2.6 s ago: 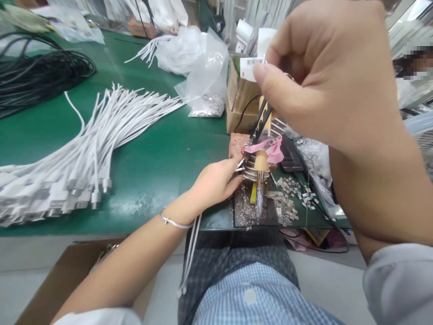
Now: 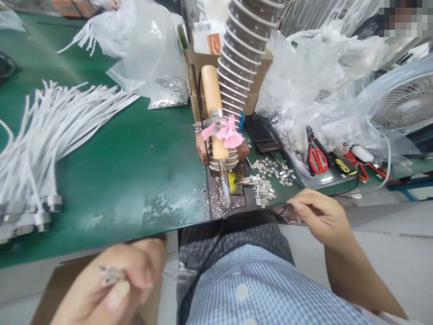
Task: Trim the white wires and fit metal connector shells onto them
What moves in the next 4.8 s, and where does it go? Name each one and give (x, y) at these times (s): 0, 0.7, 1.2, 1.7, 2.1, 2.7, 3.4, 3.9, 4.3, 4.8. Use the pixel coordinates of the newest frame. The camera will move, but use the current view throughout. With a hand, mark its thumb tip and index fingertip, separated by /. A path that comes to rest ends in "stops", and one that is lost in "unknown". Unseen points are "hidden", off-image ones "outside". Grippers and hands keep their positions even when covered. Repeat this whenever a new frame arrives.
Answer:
pair of white cables: hidden hidden (211, 263) (212, 251) (215, 249) (211, 235) (202, 239) (198, 238) (201, 239) (206, 240)
thin solder wire: hidden hidden (266, 214) (239, 236) (238, 238) (240, 229) (261, 203) hidden hidden hidden
small metal connector: hidden hidden hidden (243, 231) (241, 232) (236, 223) (258, 198) (295, 178) (282, 178) hidden
right hand: (293, 203)/(289, 209) (264, 205)/(264, 205) (273, 215)/(269, 220) (246, 236)/(246, 237) (243, 238)/(241, 239) (248, 231)/(247, 233) (267, 209)/(267, 208) (295, 180)/(296, 182) (285, 179)/(283, 182) (283, 181)/(284, 182)

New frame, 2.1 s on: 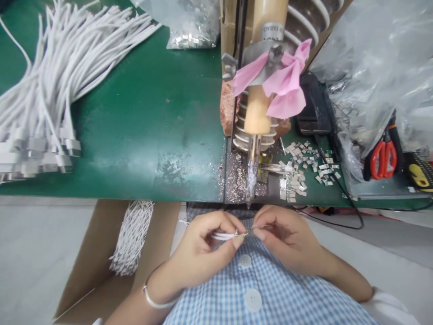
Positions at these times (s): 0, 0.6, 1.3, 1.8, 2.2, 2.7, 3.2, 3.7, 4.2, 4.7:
pair of white cables: (223, 237) (222, 222) (210, 223) (206, 220) (210, 223) (214, 226) (216, 226) (223, 231) (224, 230) (223, 219)
thin solder wire: (251, 231) (256, 225) (289, 201) hidden hidden hidden hidden (282, 254) (281, 247) (254, 220)
small metal connector: (255, 226) (253, 217) (287, 194) (347, 180) (320, 173) hidden hidden hidden hidden hidden
small metal connector: hidden hidden hidden hidden hidden (320, 175) (327, 183) (256, 229) (254, 229) (252, 215)
left hand: (241, 239)/(238, 246) (242, 224)/(234, 230) (228, 221)/(222, 230) (219, 214)/(217, 228) unknown
right hand: (256, 232)/(254, 234) (266, 229)/(266, 235) (295, 209)/(299, 212) (346, 182)/(346, 186) (325, 175)/(320, 178) (322, 177)/(321, 178) (325, 188)/(325, 187) (267, 231)/(260, 234) (277, 261)/(263, 235) (267, 225)/(260, 229)

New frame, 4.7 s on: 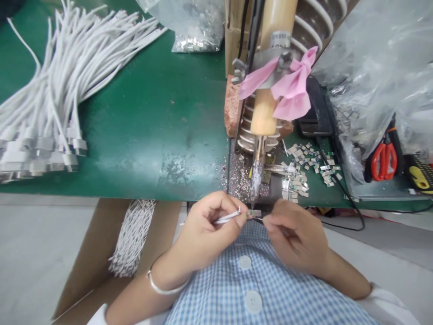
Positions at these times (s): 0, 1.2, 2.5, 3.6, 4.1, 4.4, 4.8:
right hand: (271, 224)/(265, 228) (271, 221)/(275, 231) (270, 218)/(270, 223) stops

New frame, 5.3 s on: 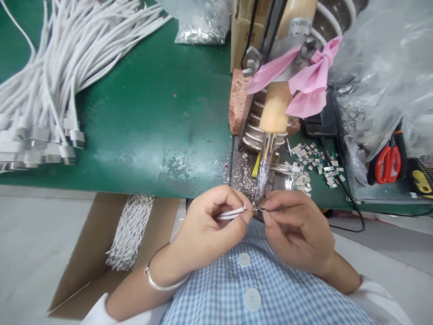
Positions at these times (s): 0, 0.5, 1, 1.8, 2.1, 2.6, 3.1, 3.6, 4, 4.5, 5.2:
pair of white cables: (231, 215) (230, 215) (231, 222) (228, 219) (229, 212) (231, 213) (232, 213) (231, 216) (232, 224) (243, 245) (248, 249)
thin solder wire: (260, 211) (260, 213) (263, 222) (266, 222) (262, 209) (262, 211) (260, 213) (259, 217) (266, 224) (275, 243) (280, 249)
small metal connector: (258, 209) (258, 209) (260, 218) (258, 218) (257, 208) (262, 208) (263, 208) (261, 212) (265, 220) (267, 258) (265, 257)
left hand: (247, 214)/(242, 222) (246, 217)/(242, 223) (246, 226)/(243, 232) (247, 221)/(239, 230) (245, 215)/(242, 225) (246, 213)/(244, 225) (246, 214)/(244, 225) (244, 218)/(242, 228) (250, 225)/(246, 234) (248, 243)/(249, 251) (253, 250)/(274, 254)
right hand: (269, 216)/(270, 223) (268, 218)/(270, 227) (271, 224)/(270, 229) (275, 225)/(274, 227) (271, 217)/(271, 220) (270, 218)/(270, 223) (269, 218)/(271, 224) (268, 222)/(269, 228) (274, 230)/(277, 236) (272, 245)/(269, 245) (269, 244)/(267, 250)

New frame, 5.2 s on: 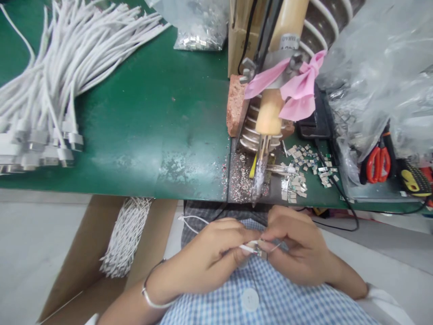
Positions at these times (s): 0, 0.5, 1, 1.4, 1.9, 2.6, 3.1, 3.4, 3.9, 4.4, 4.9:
pair of white cables: (246, 248) (237, 251) (229, 245) (234, 235) (222, 227) (228, 232) (225, 227) (224, 226) (224, 223) (223, 224) (226, 219)
thin solder wire: (277, 246) (283, 264) (286, 255) hidden hidden hidden (253, 233) (249, 231) (250, 234) (260, 220) (260, 215)
small metal connector: (262, 255) (254, 260) (243, 259) (224, 231) (231, 234) (242, 238) (231, 233) (230, 232) (233, 227) (231, 224) (234, 219)
small metal connector: hidden hidden hidden (324, 168) (323, 173) (252, 222) (251, 220) (250, 219) (250, 217) (257, 211) (256, 207)
left hand: (251, 249)/(272, 252) (247, 250)/(245, 251) (240, 246)/(244, 248) (238, 235)/(232, 241) (233, 226)/(228, 231) (242, 231)/(243, 233) (237, 224)/(239, 227) (237, 223)/(239, 223) (239, 219)/(242, 221) (243, 218)/(241, 225) (243, 215)/(242, 222)
right hand: (266, 242)/(265, 248) (268, 245)/(264, 255) (276, 239)/(271, 244) (329, 172)/(325, 175) (323, 180)/(321, 182) (259, 238)/(248, 245) (268, 233)/(260, 238) (260, 234)/(258, 241) (264, 239)/(266, 250) (271, 230)/(272, 240) (272, 226)/(271, 234)

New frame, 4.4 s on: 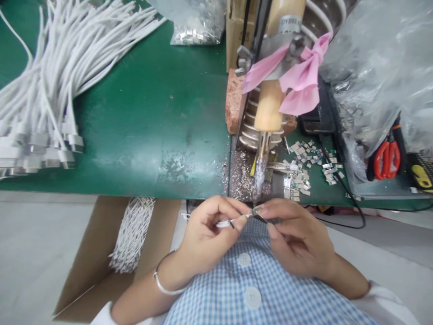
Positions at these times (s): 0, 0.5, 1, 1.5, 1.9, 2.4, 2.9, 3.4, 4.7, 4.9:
pair of white cables: (224, 224) (226, 219) (226, 216) (225, 216) (225, 218) stops
small metal connector: (231, 224) (235, 219) (236, 216) (234, 216) (235, 219) (237, 223) (238, 223) (237, 224) (241, 221) (242, 222)
right hand: (273, 230)/(274, 240) (274, 226)/(273, 235) (273, 222)/(275, 232) (272, 221)/(274, 231) (271, 221)/(272, 231) (270, 219)/(269, 229) (269, 219)/(268, 229) (268, 221)/(269, 230) (266, 217)/(266, 227) (266, 215)/(266, 227)

